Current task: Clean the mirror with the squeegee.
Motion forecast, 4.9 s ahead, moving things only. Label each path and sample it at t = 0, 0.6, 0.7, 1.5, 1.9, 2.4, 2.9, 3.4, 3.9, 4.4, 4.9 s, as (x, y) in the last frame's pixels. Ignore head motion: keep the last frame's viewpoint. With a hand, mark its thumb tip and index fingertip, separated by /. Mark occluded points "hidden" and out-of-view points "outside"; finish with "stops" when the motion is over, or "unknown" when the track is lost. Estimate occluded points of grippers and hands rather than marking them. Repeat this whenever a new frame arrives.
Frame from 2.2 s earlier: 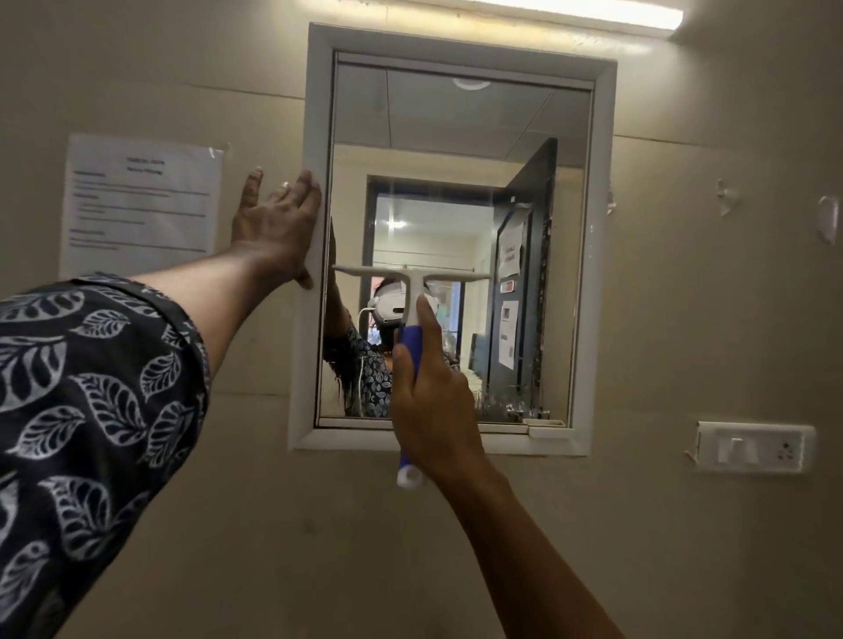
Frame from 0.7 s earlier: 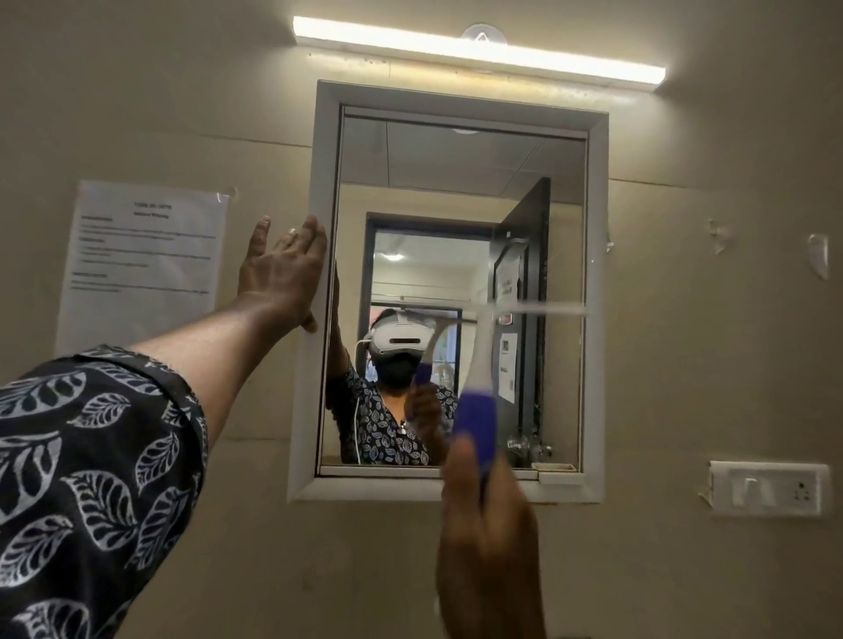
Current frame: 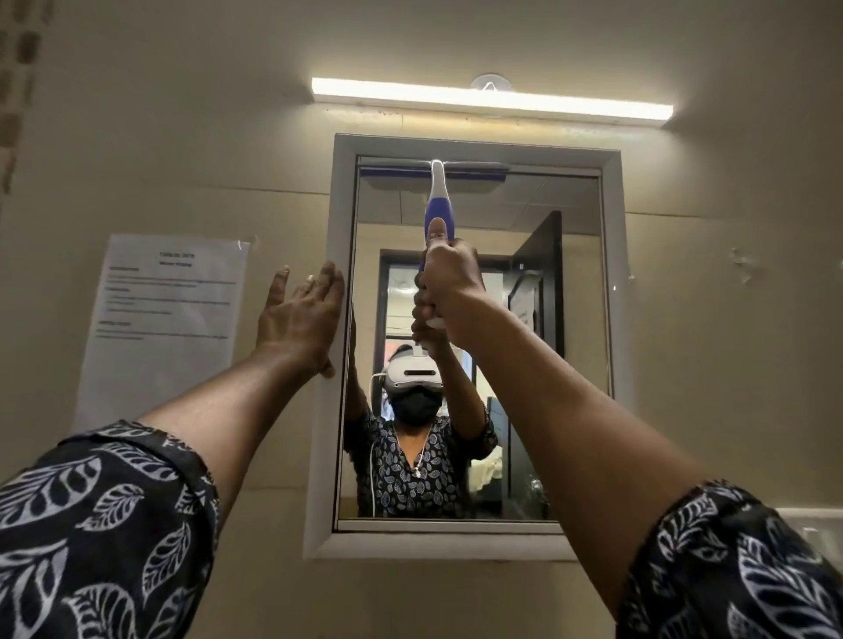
blue and white squeegee: (439, 202) (435, 336) (434, 355) (441, 623) (444, 624) (581, 194) (557, 188) (578, 270) (591, 404) (592, 540) (609, 588)
right hand: (437, 222)/(423, 258) (430, 365)/(409, 392) (430, 382)/(406, 409) outside outside (583, 217)/(562, 257) (558, 206)/(542, 243) (583, 291)/(578, 333) (599, 424)/(590, 478) (603, 578)/outside (629, 625)/outside

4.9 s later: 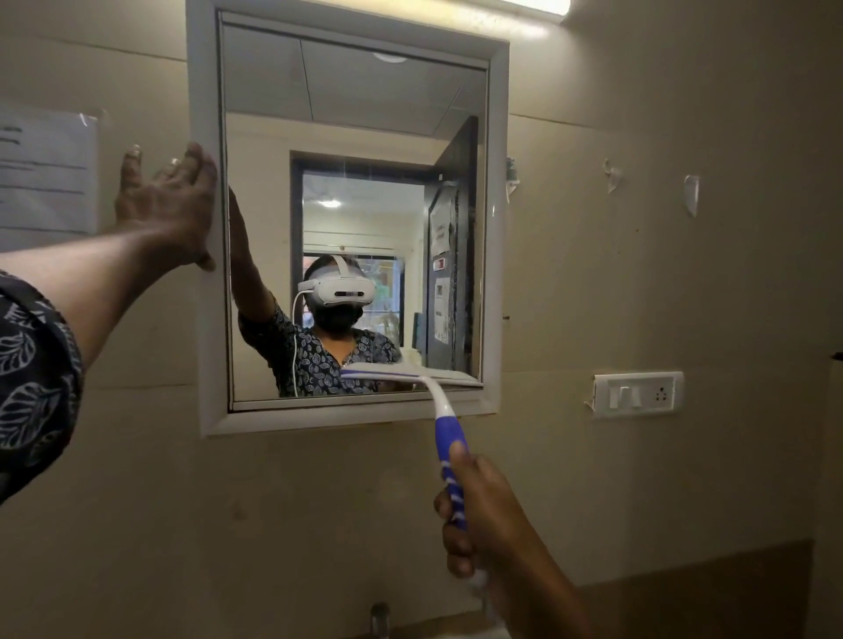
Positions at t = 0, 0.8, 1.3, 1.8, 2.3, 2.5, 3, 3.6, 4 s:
blue and white squeegee: (447, 419) (455, 82) (450, 144) (444, 271) (438, 389) (437, 422) (440, 455) (461, 147) (445, 200)
right hand: (455, 440)/(435, 470) (468, 85)/(453, 138) (461, 152)/(442, 194) (452, 282)/(429, 317) (445, 409)/(421, 435) (443, 443)/(417, 469) (450, 470)/(426, 492) (474, 153)/(455, 196) (454, 210)/(431, 246)

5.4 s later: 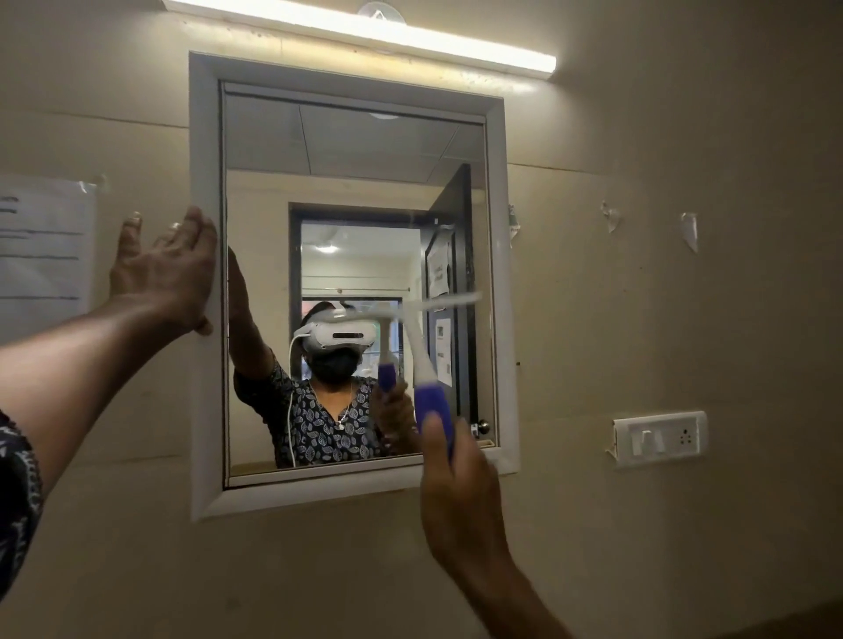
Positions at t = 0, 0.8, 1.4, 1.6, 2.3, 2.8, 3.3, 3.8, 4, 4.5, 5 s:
blue and white squeegee: hidden (380, 205) (402, 449) (405, 443) (441, 376) (444, 149) (448, 154) (458, 294) (458, 354) (464, 494) (475, 416)

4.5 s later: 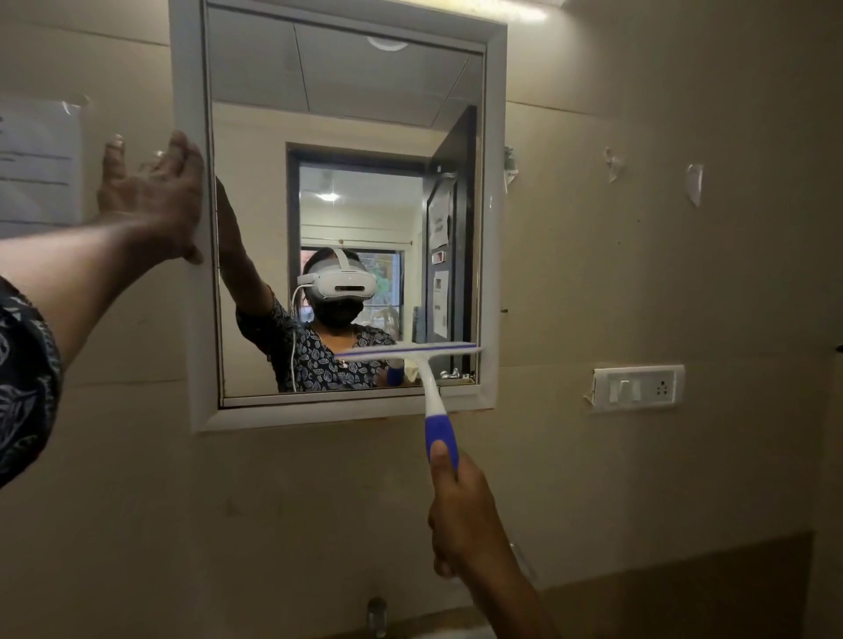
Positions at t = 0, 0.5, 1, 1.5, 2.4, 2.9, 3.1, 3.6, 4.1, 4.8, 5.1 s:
blue and white squeegee: (437, 418) (449, 345) (447, 205) (436, 302) (433, 459) (444, 186) (442, 176) (432, 263) (434, 422) (383, 279) (313, 65)
left hand: (198, 255)/(188, 142) (198, 259)/(188, 141) (196, 257)/(189, 141) (184, 259)/(183, 144) (188, 265)/(179, 146) (189, 259)/(185, 156) (187, 262)/(182, 161) (205, 267)/(188, 160) (196, 263)/(183, 163) (194, 256)/(188, 141) (193, 256)/(189, 140)
right hand: (434, 442)/(422, 472) (452, 370)/(433, 399) (448, 224)/(447, 242) (435, 321)/(425, 337) (434, 476)/(420, 495) (448, 205)/(441, 229) (446, 191)/(443, 214) (432, 282)/(425, 301) (433, 441)/(418, 461) (369, 294)/(360, 315) (310, 87)/(299, 125)

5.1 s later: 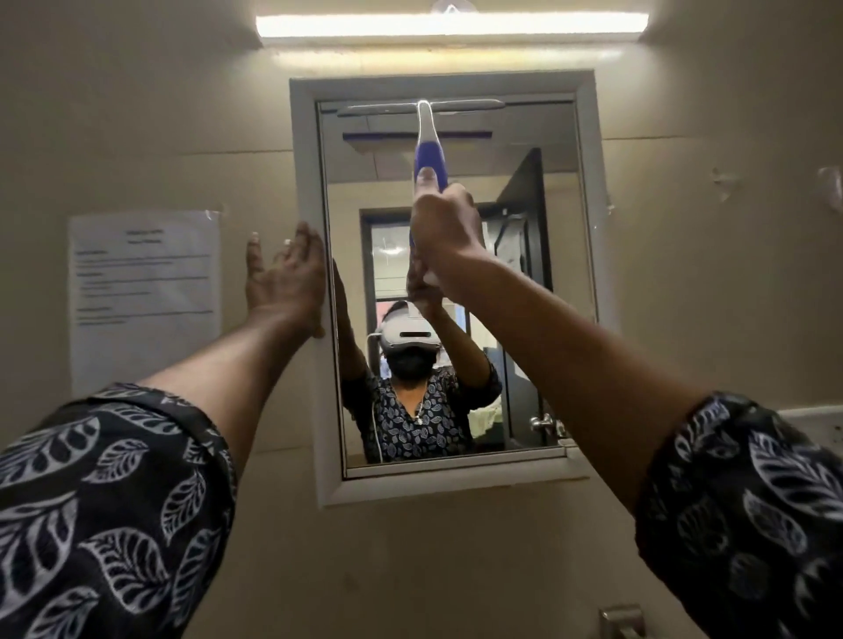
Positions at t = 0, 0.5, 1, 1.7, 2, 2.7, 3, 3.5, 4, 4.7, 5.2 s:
blue and white squeegee: (428, 146) (413, 191) (438, 410) (455, 522) (478, 450) (494, 129) (502, 139) (535, 282) (551, 469) (569, 353) (550, 100)
right hand: (426, 166)/(414, 200) (409, 220)/(409, 241) (434, 442)/(424, 446) (449, 557)/(438, 582) (481, 474)/(467, 516) (493, 144)/(491, 185) (493, 167)/(497, 198) (535, 302)/(530, 352) (554, 491)/(538, 540) (575, 348)/(556, 401) (552, 122)/(551, 157)

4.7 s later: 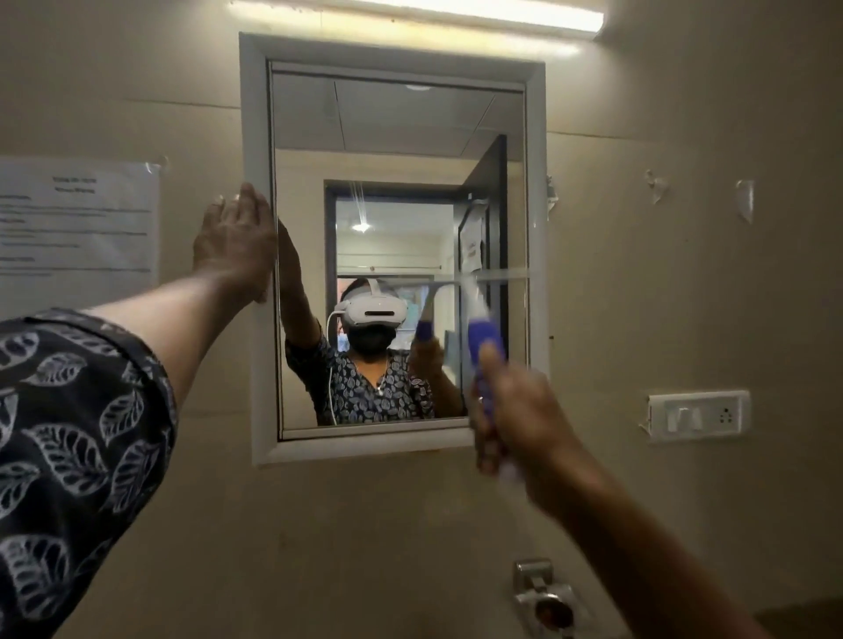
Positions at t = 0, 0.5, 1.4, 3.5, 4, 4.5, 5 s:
blue and white squeegee: (482, 325) (487, 89) (496, 376) (365, 291) (370, 392) (370, 488) (432, 242)
left hand: (256, 300)/(254, 190) (250, 283)/(258, 191) (253, 295)/(258, 194) (256, 274)/(259, 195) (252, 299)/(256, 196) stops
right hand: (488, 321)/(468, 367) (490, 111)/(484, 144) (503, 402)/(485, 444) (357, 316)/(347, 329) (366, 415)/(350, 424) (373, 507)/(356, 526) (437, 253)/(416, 284)

